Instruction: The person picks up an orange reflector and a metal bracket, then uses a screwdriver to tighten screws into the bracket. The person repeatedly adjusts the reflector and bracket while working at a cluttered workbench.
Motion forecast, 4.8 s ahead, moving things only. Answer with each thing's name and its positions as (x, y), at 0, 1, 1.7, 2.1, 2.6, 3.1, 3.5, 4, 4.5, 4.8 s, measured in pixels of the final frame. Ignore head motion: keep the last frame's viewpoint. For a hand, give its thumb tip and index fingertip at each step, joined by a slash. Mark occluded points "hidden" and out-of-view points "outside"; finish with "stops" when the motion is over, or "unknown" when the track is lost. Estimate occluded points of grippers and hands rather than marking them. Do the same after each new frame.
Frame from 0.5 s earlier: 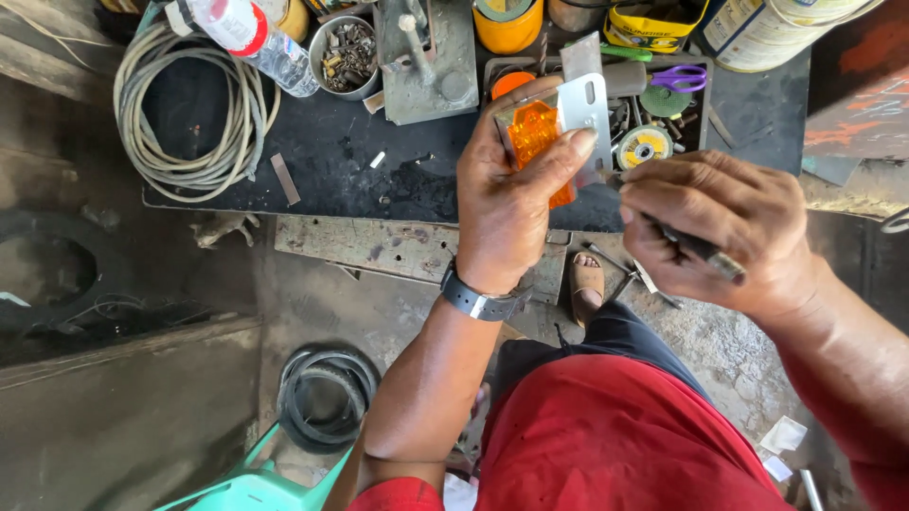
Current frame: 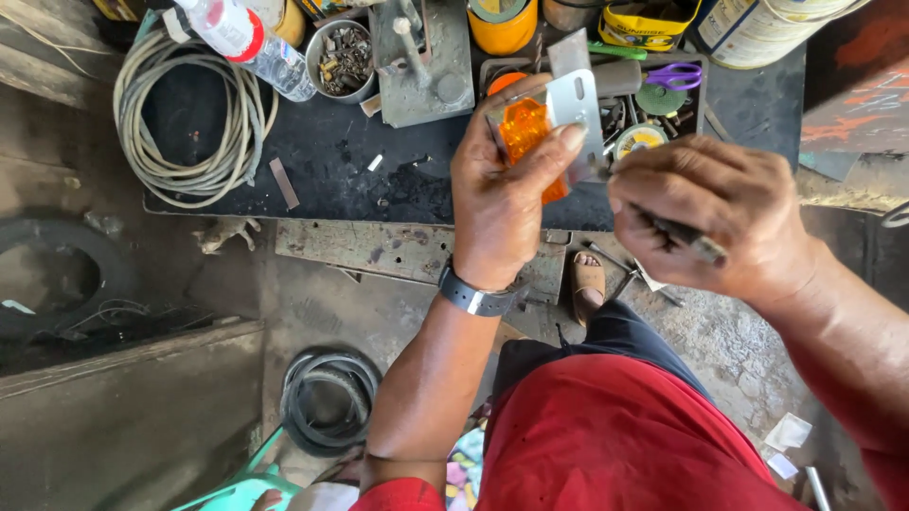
orange reflector with metal bracket: (548, 129) (562, 149) (568, 158) (563, 160) (471, 185) (461, 236) (459, 244) (448, 272) (425, 303) (413, 325)
flat gray metal strip: (571, 58) (581, 73) (588, 86) (585, 89) (597, 132) (581, 149) (548, 178) (521, 229) (503, 255) (495, 274)
black pen-like tool: (670, 230) (661, 164) (657, 175) (655, 186) (657, 194) (647, 211) (648, 226) (631, 241) (602, 262) (586, 285)
left hand: (577, 141)/(548, 88) (572, 158)/(549, 98) (581, 168)/(559, 110) (574, 163)/(557, 112) (461, 184)/(442, 147) (450, 230)/(435, 198) (444, 241)/(430, 210) (434, 275)/(417, 236) (412, 307)/(393, 267) (398, 329)/(381, 290)
right hand: (625, 190)/(627, 185) (632, 188)/(623, 202) (629, 198)/(614, 206) (625, 204)/(612, 214) (613, 195)/(604, 197) (600, 213)/(584, 212) (601, 228)/(582, 231) (584, 247)/(569, 252) (562, 268)/(545, 274) (548, 289)/(532, 293)

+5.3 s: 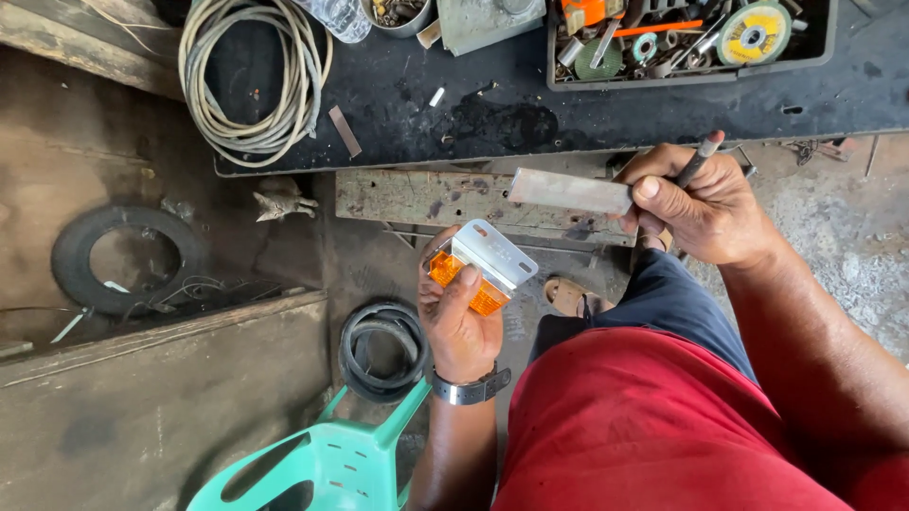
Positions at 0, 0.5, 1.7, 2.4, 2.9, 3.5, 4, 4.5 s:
orange reflector with metal bracket: (483, 267) (495, 260) (618, 206) (672, 139) (670, 133) (682, 126) (655, 139) (647, 134)
flat gray metal strip: (571, 192) (566, 164) (554, 112) stops
black pen-like tool: (689, 170) (666, 157) (654, 184) (731, 103) (731, 94) (721, 98) (713, 101) (693, 106)
low wooden plank bench: (480, 202) (480, 202) (480, 202) (482, 205) (480, 204) (464, 269) (463, 292) (467, 220)
left hand: (470, 274)/(452, 238) (482, 260)/(467, 231) (604, 201)/(601, 202) (486, 234)/(490, 239) (484, 213)/(491, 227) (476, 287)/(485, 291) (473, 311)/(482, 325) (512, 161)/(510, 153)
right hand: (643, 188)/(627, 197) (626, 166)/(617, 181) (627, 199)/(621, 189) (685, 112)/(682, 121) (686, 104)/(687, 115) (701, 116)/(697, 103) (669, 110)/(670, 115) (660, 107)/(656, 112)

